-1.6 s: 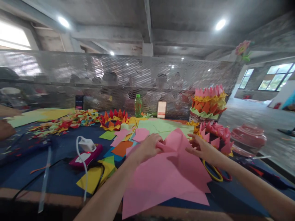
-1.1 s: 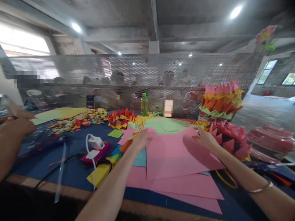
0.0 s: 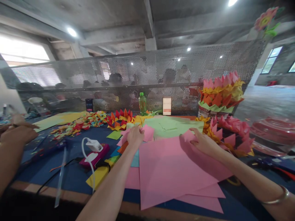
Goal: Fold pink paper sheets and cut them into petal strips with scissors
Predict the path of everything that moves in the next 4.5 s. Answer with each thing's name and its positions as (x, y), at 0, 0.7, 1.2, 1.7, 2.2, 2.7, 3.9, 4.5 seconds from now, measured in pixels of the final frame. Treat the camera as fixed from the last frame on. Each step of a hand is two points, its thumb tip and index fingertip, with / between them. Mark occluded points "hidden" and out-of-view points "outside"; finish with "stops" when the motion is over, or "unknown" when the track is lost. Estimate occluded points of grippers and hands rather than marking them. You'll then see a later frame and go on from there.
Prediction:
large pink paper sheet: (175, 167) (175, 168) (179, 159) (178, 142) (180, 134) (183, 130) stops
left hand: (143, 130)/(141, 131) (147, 126)/(147, 127) (148, 126)/(146, 128) (150, 127)/(147, 127) (152, 129)/(148, 129) (156, 133)/(151, 133) (157, 135)/(153, 133) (157, 135)/(153, 131)
right hand: (193, 140)/(191, 130) (193, 140)/(191, 129) (195, 132)/(194, 121) (200, 128)/(202, 119) (204, 123)/(208, 116) (207, 122)/(212, 115) (208, 121)/(215, 114) (208, 121)/(216, 114)

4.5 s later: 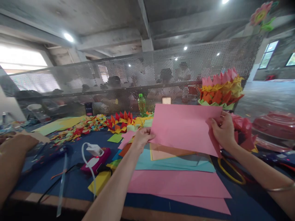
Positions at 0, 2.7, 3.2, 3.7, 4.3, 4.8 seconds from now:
large pink paper sheet: (185, 128) (201, 119) (200, 122) (195, 122) (194, 123) (193, 125)
small pink paper square: hidden hidden (165, 141) (170, 148) stops
left hand: (158, 136)/(154, 132) (164, 129)/(165, 131) (160, 128)/(160, 128) (164, 137)/(166, 132) (154, 126)/(153, 128) (173, 135)/(176, 134)
right hand: (209, 119)/(217, 112) (176, 149)/(180, 160) (177, 148)/(180, 158) (176, 151)/(182, 161) (177, 147)/(182, 157) (178, 147)/(181, 155)

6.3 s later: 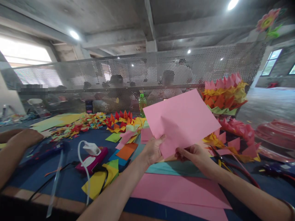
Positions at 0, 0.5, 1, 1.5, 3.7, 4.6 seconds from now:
large pink paper sheet: (181, 123) (181, 123) (181, 122) (184, 123) (163, 117) (159, 114)
yellow-handled scissors: (220, 163) (220, 163) (220, 163) (220, 163) hidden (179, 148)
left hand: (167, 135)/(169, 130) (168, 135)/(169, 129) (168, 135)/(171, 131) (169, 136)/(171, 130) (155, 127)/(155, 121) (150, 125)/(150, 118)

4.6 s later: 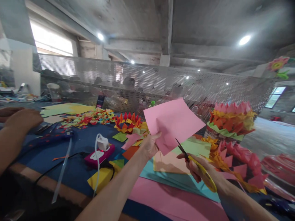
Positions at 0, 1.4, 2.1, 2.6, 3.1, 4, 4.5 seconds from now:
large pink paper sheet: (173, 124) (176, 128) (176, 127) (175, 127) (175, 133) (181, 142) (182, 163)
yellow-handled scissors: (193, 161) (192, 164) (192, 165) (192, 168) (231, 217) stops
left hand: (163, 132)/(163, 126) (166, 134)/(167, 130) (167, 135)/(167, 131) (166, 134)/(165, 129) (168, 138)/(168, 133) (168, 141)/(167, 138) (186, 186)/(188, 157)
right hand: (189, 162)/(180, 157) (187, 163)/(180, 163) (184, 162)/(180, 165) (186, 173)/(186, 173) unknown

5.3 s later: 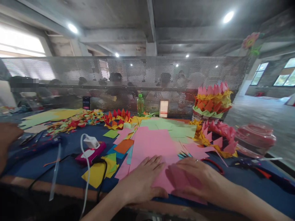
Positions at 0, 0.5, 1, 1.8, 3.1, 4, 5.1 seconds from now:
large pink paper sheet: (159, 153) (155, 156) (156, 156) (155, 148) stops
left hand: (169, 198)/(168, 164) outside/(162, 173) (141, 181)/(147, 179) (140, 154)/(132, 159) (180, 193)/(174, 168) (181, 191)/(175, 168) (180, 192)/(172, 168)
right hand: (185, 186)/(177, 165) (178, 198)/(171, 176) unknown

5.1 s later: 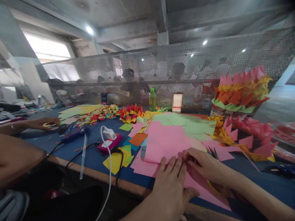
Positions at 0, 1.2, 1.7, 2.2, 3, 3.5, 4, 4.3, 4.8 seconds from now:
large pink paper sheet: (166, 142) (166, 145) (169, 144) (172, 144) (169, 147) (168, 148) (174, 149) (176, 143) (193, 122)
yellow-handled scissors: (215, 185) (215, 185) (215, 185) (215, 185) (225, 175) (235, 180) (232, 169) (192, 152) (262, 120)
left hand: (197, 191)/(187, 165) (154, 184)/(146, 163) (155, 158)/(150, 157) (162, 159)/(157, 143) (146, 165)/(149, 144) (147, 168)/(147, 145) (154, 158)/(156, 155) (169, 136)/(171, 133) (177, 109)/(167, 104)
right hand: (191, 161)/(188, 162) (193, 161)/(189, 163) (194, 152)/(191, 153) (200, 147)/(198, 150) (216, 163)/(221, 158) (235, 176)/(231, 160) (206, 152)/(202, 144) (184, 141)/(182, 136) (223, 115)/(227, 110)

